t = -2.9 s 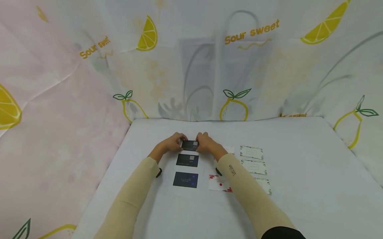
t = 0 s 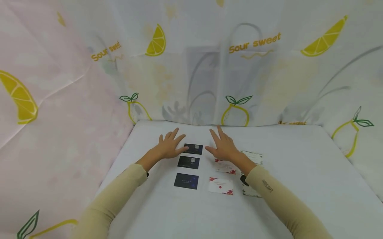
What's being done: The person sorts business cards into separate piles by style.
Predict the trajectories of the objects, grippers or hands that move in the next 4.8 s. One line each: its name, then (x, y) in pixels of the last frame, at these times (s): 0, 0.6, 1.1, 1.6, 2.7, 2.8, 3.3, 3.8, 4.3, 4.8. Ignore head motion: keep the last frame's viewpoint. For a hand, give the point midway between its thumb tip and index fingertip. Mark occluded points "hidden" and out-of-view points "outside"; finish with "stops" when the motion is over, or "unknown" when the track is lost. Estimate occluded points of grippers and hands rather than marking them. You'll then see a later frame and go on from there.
right hand: (205, 139) (208, 149) (207, 156) (201, 157) (191, 160) (191, 160) (190, 161) (190, 161) (189, 162) (189, 164)

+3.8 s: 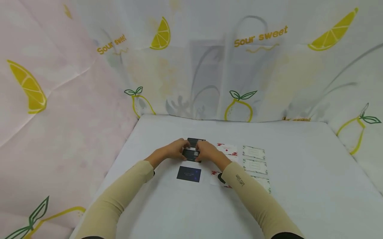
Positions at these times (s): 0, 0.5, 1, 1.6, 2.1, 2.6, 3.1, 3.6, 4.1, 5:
black business card with QR code: (191, 155) (191, 155) (190, 155) (191, 156) (190, 155) (190, 155) (191, 152) (193, 150) (193, 147) (194, 139)
left hand: (185, 154) (183, 155) (183, 157) (184, 156) (184, 155) (183, 155) (184, 152) (185, 150) (184, 148) (186, 140)
right hand: (193, 155) (192, 157) (192, 158) (192, 157) (192, 156) (193, 153) (195, 151) (197, 149) (195, 150) (196, 142)

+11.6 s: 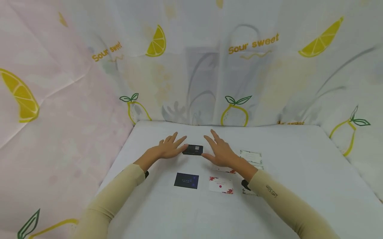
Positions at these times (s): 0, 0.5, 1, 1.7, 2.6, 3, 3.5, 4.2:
left hand: (183, 141) (177, 149) unknown
right hand: (201, 146) (241, 154) (261, 159) (251, 169) (200, 176) (188, 179) (187, 182) (189, 175)

